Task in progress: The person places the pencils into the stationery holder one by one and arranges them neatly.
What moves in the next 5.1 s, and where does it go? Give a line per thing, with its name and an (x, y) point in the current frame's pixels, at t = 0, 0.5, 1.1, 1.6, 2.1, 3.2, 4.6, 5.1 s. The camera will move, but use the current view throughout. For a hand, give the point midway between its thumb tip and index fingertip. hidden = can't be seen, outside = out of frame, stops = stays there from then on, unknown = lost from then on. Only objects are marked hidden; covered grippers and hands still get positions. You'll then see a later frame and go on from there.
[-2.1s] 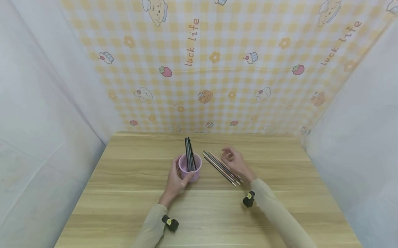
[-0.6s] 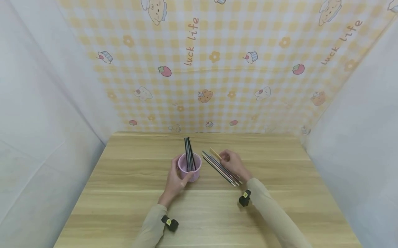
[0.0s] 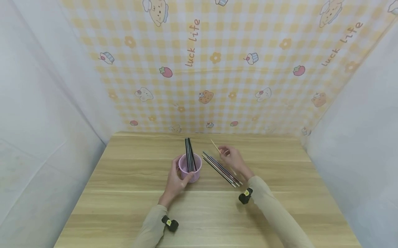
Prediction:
pale yellow pencil: (223, 156) (219, 149) (214, 142) (208, 139) (202, 143) (193, 155) stops
right hand: (217, 152) (215, 146) (211, 137) (207, 132) (200, 135) (193, 147) (209, 150) (212, 156)

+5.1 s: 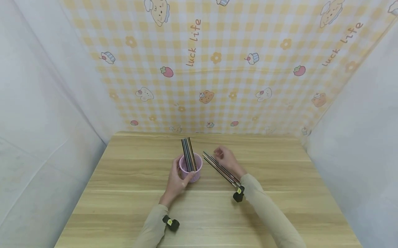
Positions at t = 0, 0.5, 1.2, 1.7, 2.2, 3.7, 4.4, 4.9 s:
red pencil: (226, 170) (227, 170) (228, 171) (226, 164) (222, 156) (201, 143) (195, 155) (194, 157)
right hand: (213, 156) (215, 160) (215, 162) (215, 152) (216, 143) (203, 129) (192, 143) (191, 146)

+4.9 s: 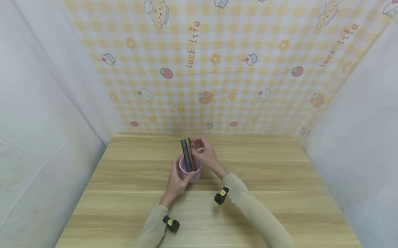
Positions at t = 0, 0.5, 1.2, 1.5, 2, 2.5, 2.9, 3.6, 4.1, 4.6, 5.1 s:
gray-green pencil: (219, 168) (219, 168) (219, 168) (219, 168) (219, 168) (221, 168) (222, 168) (224, 158) (220, 149) (214, 142) (204, 139)
right hand: (190, 146) (194, 143) (204, 147) (206, 151) (207, 155) (208, 157) (210, 158) (211, 147) (212, 136) (212, 129) (205, 128)

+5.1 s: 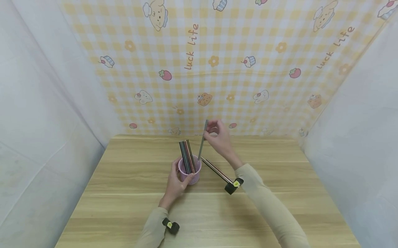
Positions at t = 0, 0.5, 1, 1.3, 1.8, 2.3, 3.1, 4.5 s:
gray-green pencil: (203, 141) (196, 147) (193, 154) (192, 156) (191, 157) stops
right hand: (204, 129) (196, 137) (191, 143) (190, 146) (188, 148) (190, 148) (204, 149) (209, 163)

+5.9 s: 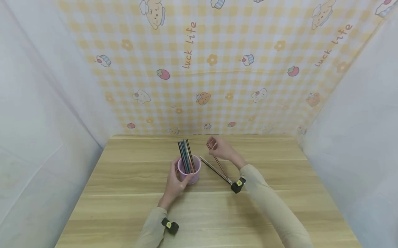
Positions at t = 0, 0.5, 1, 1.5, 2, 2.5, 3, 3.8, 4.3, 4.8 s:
reddish-brown pencil: (218, 161) (210, 153) (203, 143) (196, 144) (192, 151) (190, 154) stops
right hand: (206, 149) (204, 138) (202, 128) (196, 128) (189, 137) (186, 142) (188, 143) (201, 148) (203, 156) (204, 159)

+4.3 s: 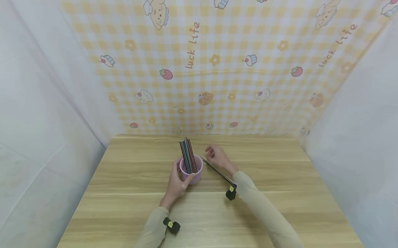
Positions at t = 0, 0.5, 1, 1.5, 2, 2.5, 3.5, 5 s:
orange-yellow pencil: (219, 172) (219, 172) (219, 170) (220, 170) (219, 163) (216, 156) (205, 138) (188, 156)
right hand: (205, 156) (206, 159) (208, 162) (208, 162) (207, 152) (207, 143) (207, 127) (189, 146)

